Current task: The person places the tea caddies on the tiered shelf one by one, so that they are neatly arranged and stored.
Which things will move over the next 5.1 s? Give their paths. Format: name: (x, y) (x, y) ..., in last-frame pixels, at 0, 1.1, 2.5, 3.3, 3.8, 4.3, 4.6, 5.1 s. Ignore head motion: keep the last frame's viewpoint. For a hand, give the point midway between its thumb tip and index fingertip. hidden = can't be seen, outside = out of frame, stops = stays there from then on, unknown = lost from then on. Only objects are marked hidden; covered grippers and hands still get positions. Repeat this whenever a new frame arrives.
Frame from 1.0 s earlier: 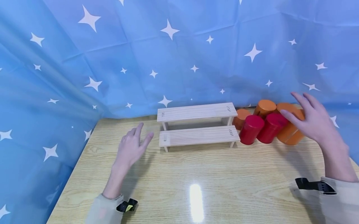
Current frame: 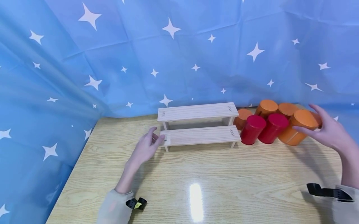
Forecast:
large orange tea caddy: (298, 127) (299, 127) (315, 109) (263, 111) (230, 117) (204, 121) (192, 124) (178, 126)
right hand: (308, 115) (309, 121) (328, 100) (274, 104) (237, 110) (208, 114) (194, 118) (180, 119)

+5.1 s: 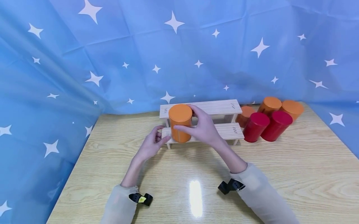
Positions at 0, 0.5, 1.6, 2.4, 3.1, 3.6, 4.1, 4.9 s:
right hand: (183, 117) (180, 118) (195, 112) (222, 109) (261, 106) (282, 108) (283, 114) (284, 119)

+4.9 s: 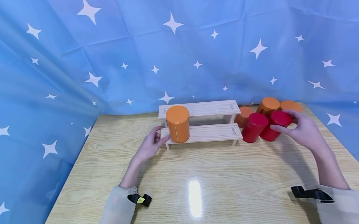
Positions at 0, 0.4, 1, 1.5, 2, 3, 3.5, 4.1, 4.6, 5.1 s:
red tea caddy: (275, 126) (282, 117) (292, 112) (279, 109) (254, 110) (211, 120) (204, 122) stops
right hand: (282, 120) (291, 111) (301, 103) (288, 99) (260, 102) (215, 112) (207, 115) (206, 114) (212, 111) (228, 110)

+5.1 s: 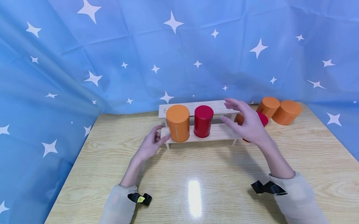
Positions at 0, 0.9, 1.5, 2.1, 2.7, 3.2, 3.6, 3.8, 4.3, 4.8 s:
red tea caddy: (260, 121) (260, 121) (254, 127) (254, 127) (256, 119) (251, 118) (241, 121) (236, 122) (231, 122) (227, 120)
right hand: (229, 109) (256, 111) (258, 117) (260, 122) (263, 111) (258, 111) (246, 114) (242, 115) (237, 115) (230, 113)

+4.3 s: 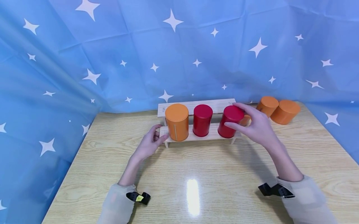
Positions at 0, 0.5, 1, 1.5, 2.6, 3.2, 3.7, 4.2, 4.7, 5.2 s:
red tea caddy: (231, 121) (226, 119) stops
small orange tea caddy: (245, 119) (245, 119) (245, 119) (245, 119) (245, 119) (245, 119) (245, 115) (245, 116) (250, 110) (256, 103)
right hand: (236, 114) (230, 112) (227, 112) (234, 107) (254, 102) (250, 108) (248, 111) (249, 112) (254, 106) (261, 98)

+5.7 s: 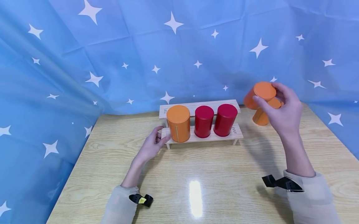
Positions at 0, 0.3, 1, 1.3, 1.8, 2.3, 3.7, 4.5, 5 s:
small orange tea caddy: (260, 95) (251, 91) (211, 89) (195, 92) (184, 92) (178, 95) (177, 101) stops
right hand: (267, 91) (259, 85) (217, 82) (200, 85) (189, 85) (181, 89) (180, 96) (186, 85) (205, 83)

